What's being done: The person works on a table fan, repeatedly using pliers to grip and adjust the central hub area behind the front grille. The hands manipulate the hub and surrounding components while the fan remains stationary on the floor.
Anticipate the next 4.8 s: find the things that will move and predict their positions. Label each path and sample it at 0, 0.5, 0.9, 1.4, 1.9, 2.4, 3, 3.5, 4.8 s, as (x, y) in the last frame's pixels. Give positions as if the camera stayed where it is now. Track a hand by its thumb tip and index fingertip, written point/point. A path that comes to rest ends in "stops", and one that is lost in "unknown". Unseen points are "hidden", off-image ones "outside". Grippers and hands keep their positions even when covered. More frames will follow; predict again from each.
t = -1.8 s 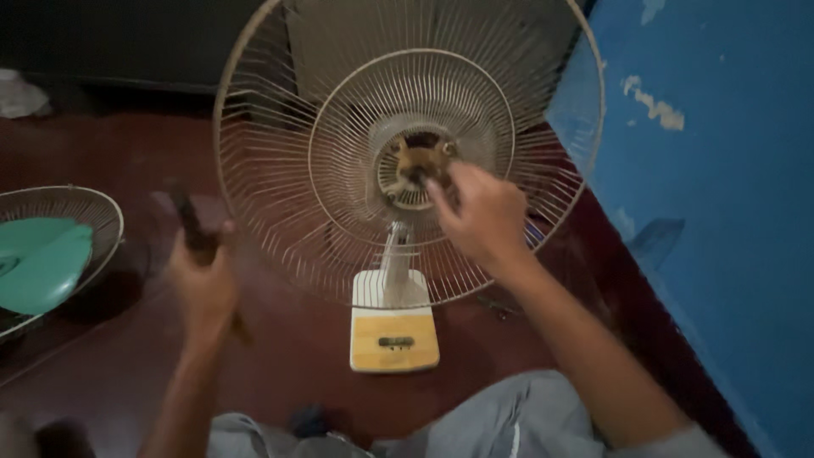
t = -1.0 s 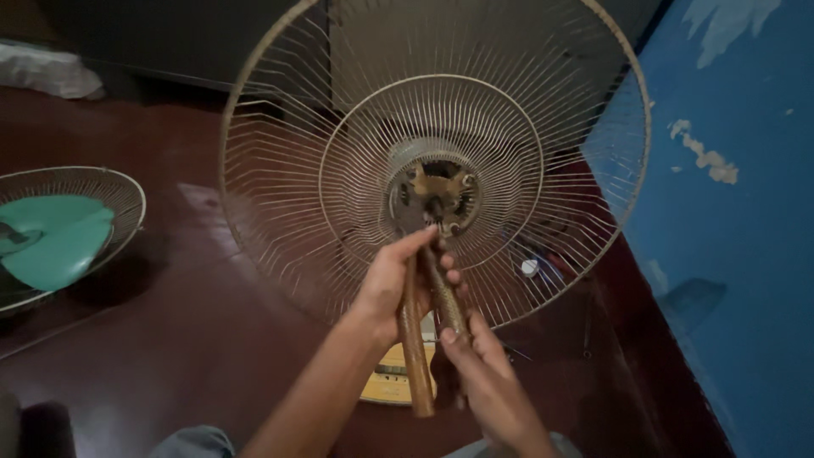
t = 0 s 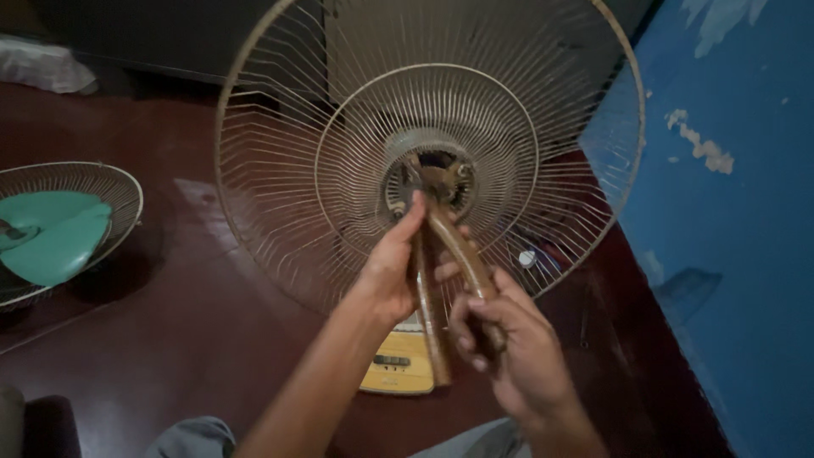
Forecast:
brown-handled pliers: (435, 248) (426, 250) (428, 247) (424, 244) (425, 237) (413, 222) (386, 258) (372, 244) (615, 249)
left hand: (416, 193)/(453, 219) (412, 191)/(441, 226) (412, 182)/(435, 219) (402, 196)/(438, 202) (430, 198)/(438, 195) (418, 199)/(424, 192) (417, 221)/(425, 230) (436, 189)/(426, 202) (270, 212)/(259, 191)
right hand: (479, 297)/(451, 274) (453, 318)/(433, 263) (457, 297)/(428, 250) (455, 283)/(422, 248) (405, 377)/(386, 280) (372, 319)/(399, 249) (349, 298)/(420, 232) (377, 249)/(328, 238) (551, 281)/(585, 247)

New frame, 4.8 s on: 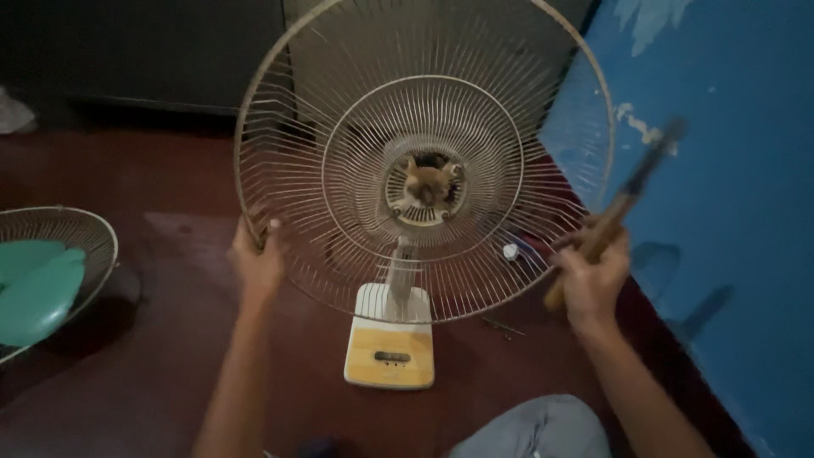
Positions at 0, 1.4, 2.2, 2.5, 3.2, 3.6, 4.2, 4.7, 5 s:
brown-handled pliers: (613, 219) (486, 176) (465, 213) (465, 208) (464, 193) (461, 206) (458, 261) (473, 217) (472, 213)
table fan with wire grille and yellow base: (425, 187) (430, 167) (430, 171) (430, 171) (430, 171) (427, 169) stops
left hand: (283, 222)/(269, 204) (315, 268)/(265, 268) (461, 216)/(473, 216) (460, 198)/(472, 198) (350, 197)/(327, 177) (276, 204)/(275, 176) (441, 244)/(461, 257) (455, 213)/(469, 208) (451, 205)/(468, 209)
right hand: (560, 255)/(586, 220) (502, 230)/(506, 199) (476, 216)/(502, 216) (460, 233)/(490, 206) (509, 264)/(464, 203) (501, 223)/(446, 180) (487, 313)/(458, 255) (516, 252)/(472, 220) (518, 224)/(471, 212)

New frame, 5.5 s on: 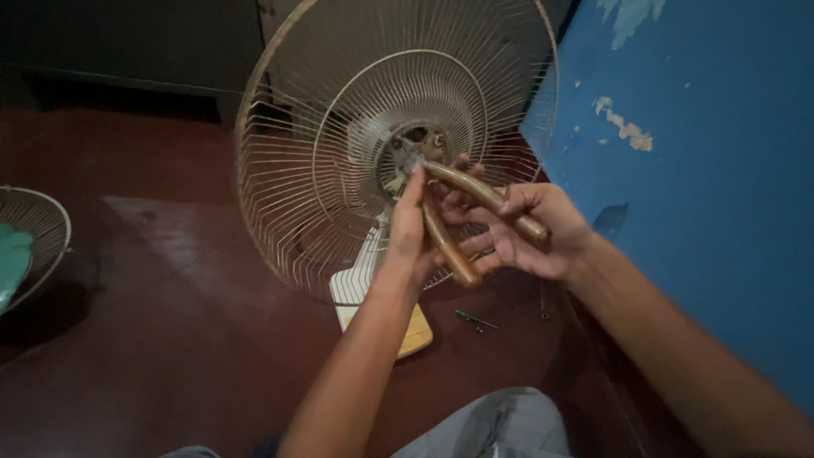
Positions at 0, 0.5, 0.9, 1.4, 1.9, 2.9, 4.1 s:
brown-handled pliers: (453, 205) (450, 209) (455, 199) (460, 195) (472, 199) (458, 182) (458, 202)
left hand: (415, 163)/(466, 158) (410, 171)/(443, 163) (416, 165)/(439, 161) (448, 157)/(453, 163) (453, 149)/(454, 151) (452, 156)/(450, 163) (455, 168)/(450, 171)
right hand: (505, 209)/(449, 200) (493, 211)/(448, 206) (437, 305)/(429, 220) (471, 212)/(476, 180) (545, 172)/(490, 188) (483, 188)/(478, 184) (463, 234)/(484, 185)

